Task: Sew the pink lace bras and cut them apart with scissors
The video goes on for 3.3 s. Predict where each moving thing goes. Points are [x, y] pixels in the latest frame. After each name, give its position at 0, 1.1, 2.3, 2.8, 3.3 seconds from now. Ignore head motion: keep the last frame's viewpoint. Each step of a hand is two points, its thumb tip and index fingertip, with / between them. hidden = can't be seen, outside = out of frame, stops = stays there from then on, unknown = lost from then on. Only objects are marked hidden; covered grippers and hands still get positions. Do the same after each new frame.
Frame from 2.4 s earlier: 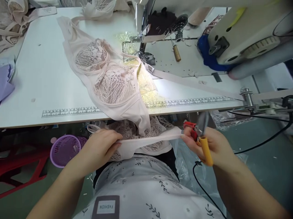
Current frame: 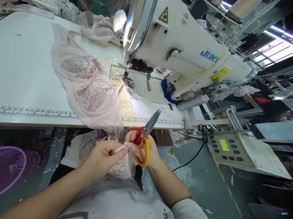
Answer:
red and yellow handled scissors: [144, 137] [136, 163] [39, 215] [158, 145] [155, 151]
pink lace bra: [118, 163] [116, 165] outside [113, 151] [111, 149]
left hand: [127, 150]/[115, 160] [122, 151]/[107, 155] unknown
right hand: [127, 145]/[132, 141] [129, 175]/[138, 169] outside [146, 148]/[149, 147] [146, 154]/[153, 154]

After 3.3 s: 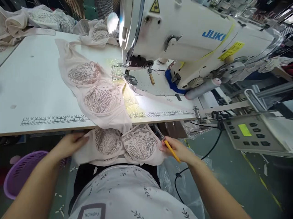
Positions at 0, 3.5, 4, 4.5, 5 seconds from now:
red and yellow handled scissors: [167, 144] [135, 148] [115, 173] [129, 139] [127, 134]
pink lace bra: [124, 146] hidden [139, 137] stops
pink lace bra: [94, 88] [92, 161] [87, 153] [104, 159] [135, 152]
right hand: [158, 148]/[166, 147] [131, 153]/[138, 147] [128, 177]/[128, 171] [133, 143]/[136, 141] [131, 144]/[135, 140]

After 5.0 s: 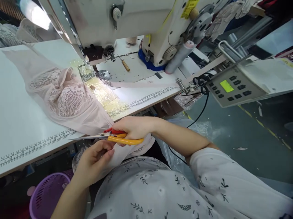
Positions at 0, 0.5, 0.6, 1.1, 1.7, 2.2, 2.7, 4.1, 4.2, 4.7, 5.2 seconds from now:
red and yellow handled scissors: [112, 137] [108, 138] [108, 138] [123, 130] [139, 158] [137, 159] [130, 145] [122, 155] [122, 154] [135, 147] [113, 155]
pink lace bra: [121, 153] [122, 154] [122, 154] [120, 156] [109, 159] [110, 160] [115, 158] [103, 165] [103, 165] [105, 165] [101, 176]
left hand: [112, 150]/[111, 154] [111, 150]/[109, 152] [111, 150]/[109, 151] [114, 148]/[113, 150] [114, 150]/[110, 155] [113, 149]/[109, 155] [120, 156]/[116, 150] [89, 167]/[93, 167] [83, 172]/[89, 167] [71, 170]/[79, 170] [90, 159]/[98, 163]
right hand: [119, 145]/[122, 139] [118, 143]/[121, 136] [119, 142]/[121, 136] [120, 147]/[129, 135] [134, 172]/[144, 161] [129, 171]/[141, 162] [124, 159]/[131, 151] [122, 157]/[129, 150] [123, 156]/[129, 149] [130, 149]/[139, 144] [104, 162]/[113, 154]

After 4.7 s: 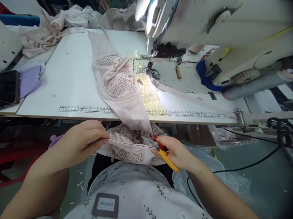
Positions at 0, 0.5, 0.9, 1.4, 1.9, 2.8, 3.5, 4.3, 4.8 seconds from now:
red and yellow handled scissors: [160, 151] [146, 147] [153, 144] [155, 137] [150, 131] [139, 156] [135, 161] [153, 159] [167, 137]
pink lace bra: [129, 151] [130, 158] [134, 155] [136, 150] [136, 151] [114, 157] [112, 149] [120, 155] [140, 164]
left hand: [106, 138]/[110, 142] [127, 139]/[131, 146] [129, 148]/[134, 132] [136, 139]/[137, 145] [134, 141]/[135, 146] [103, 132]/[100, 131] [99, 135]/[96, 132] [111, 134]/[111, 139] [145, 142]/[132, 147]
right hand: [153, 150]/[166, 152] [136, 148]/[145, 146] [134, 153]/[143, 144] [137, 146]/[146, 138] [132, 139]/[143, 134] [131, 158]/[141, 156] [141, 153]/[139, 157] [143, 155]/[149, 160] [146, 147]/[155, 139]

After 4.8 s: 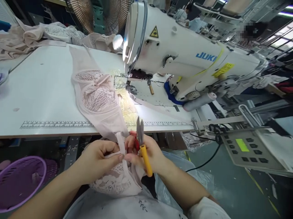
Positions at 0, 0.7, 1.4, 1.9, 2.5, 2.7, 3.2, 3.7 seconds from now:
red and yellow handled scissors: [143, 148] [139, 139] [139, 167] [141, 167] [140, 168] [139, 168] [139, 159] [133, 167]
pink lace bra: [118, 179] [118, 175] [115, 176] [115, 175] [113, 177] [112, 177] [111, 173] [100, 166]
left hand: [123, 155]/[111, 162] [125, 154]/[117, 161] [120, 156]/[109, 161] [118, 153]/[110, 162] [118, 155]/[109, 160] [118, 155]/[107, 160] [112, 149]/[103, 157] [85, 151]/[82, 155]
right hand: [124, 160]/[133, 151] [121, 152]/[129, 145] [132, 183]/[143, 168] [132, 178]/[145, 172] [132, 184]/[144, 170] [127, 177]/[142, 172] [125, 166]/[137, 162] [131, 170]/[132, 166]

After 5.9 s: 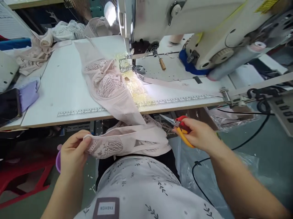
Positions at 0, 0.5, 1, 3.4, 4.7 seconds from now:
red and yellow handled scissors: [180, 127] [164, 91] [169, 92] stops
pink lace bra: [126, 143] [120, 139] [112, 148] [117, 145] [117, 148]
left hand: [90, 136]/[88, 138] [89, 138]/[89, 139] [92, 159]/[95, 160] unknown
right hand: [175, 129]/[186, 132] [158, 98]/[160, 102] [124, 155]/[131, 155] [134, 143]/[130, 144] [130, 148]/[131, 146]

